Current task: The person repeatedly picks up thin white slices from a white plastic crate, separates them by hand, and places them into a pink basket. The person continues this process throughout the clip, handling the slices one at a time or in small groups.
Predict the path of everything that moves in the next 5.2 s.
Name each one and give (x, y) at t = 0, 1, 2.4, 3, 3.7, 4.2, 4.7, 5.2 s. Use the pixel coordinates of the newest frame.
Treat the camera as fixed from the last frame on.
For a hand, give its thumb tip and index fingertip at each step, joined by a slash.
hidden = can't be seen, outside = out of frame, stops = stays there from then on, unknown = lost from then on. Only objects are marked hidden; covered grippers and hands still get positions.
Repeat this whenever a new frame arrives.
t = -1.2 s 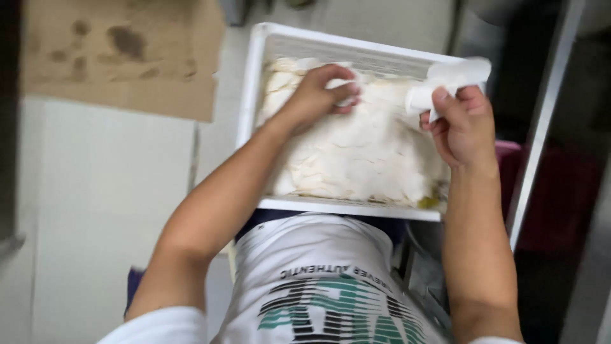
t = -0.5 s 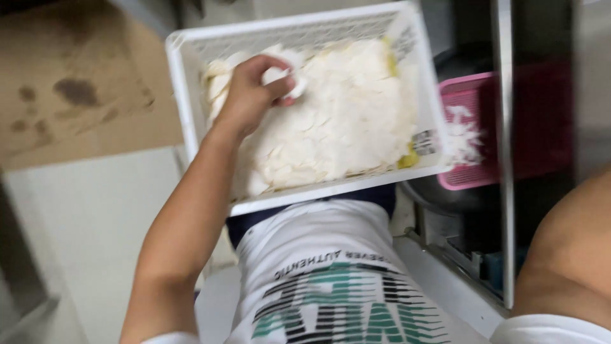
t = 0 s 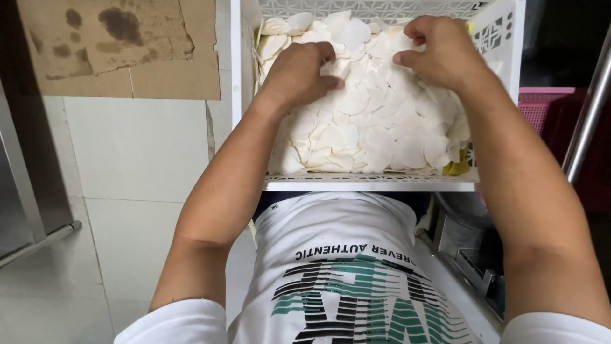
stack of thin white slices: (335, 67) (335, 36) (350, 52) (341, 57) (357, 53) (357, 49) (353, 53) (352, 56)
left hand: (339, 86)/(331, 65) (321, 61)/(313, 43) (334, 67)/(323, 39) (327, 76)/(324, 51) (327, 47)/(349, 28) (347, 36)/(345, 38) (351, 52)/(336, 32) (352, 47)/(339, 33)
right hand: (394, 60)/(407, 34) (331, 63)/(347, 24) (357, 69)/(364, 38) (358, 54)/(350, 39) (361, 50)/(357, 46) (367, 35)/(366, 41) (354, 46)/(354, 48) (352, 52)/(349, 43)

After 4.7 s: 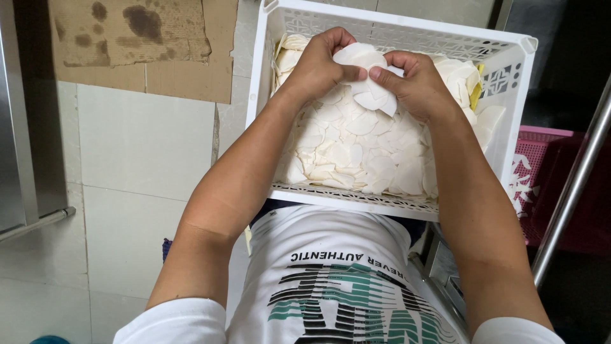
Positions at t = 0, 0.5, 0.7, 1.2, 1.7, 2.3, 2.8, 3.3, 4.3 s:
stack of thin white slices: (368, 76) (367, 78) (367, 78) (367, 79) (372, 76) (374, 75) (375, 68) (366, 54) (372, 69)
left hand: (366, 75)/(354, 54) (368, 71)/(357, 56) (369, 70)/(357, 54) (371, 66)/(357, 57) (372, 60)/(358, 59) (361, 71)/(360, 59) (364, 57)/(357, 51) (363, 55)/(351, 37) (368, 40)/(372, 42)
right hand: (370, 70)/(370, 71) (368, 75)/(365, 66) (368, 75)/(366, 69) (366, 75)/(364, 71) (374, 67)/(373, 65) (376, 66)/(376, 63) (382, 58)/(389, 58) (387, 54)/(382, 69) (378, 66)/(385, 56)

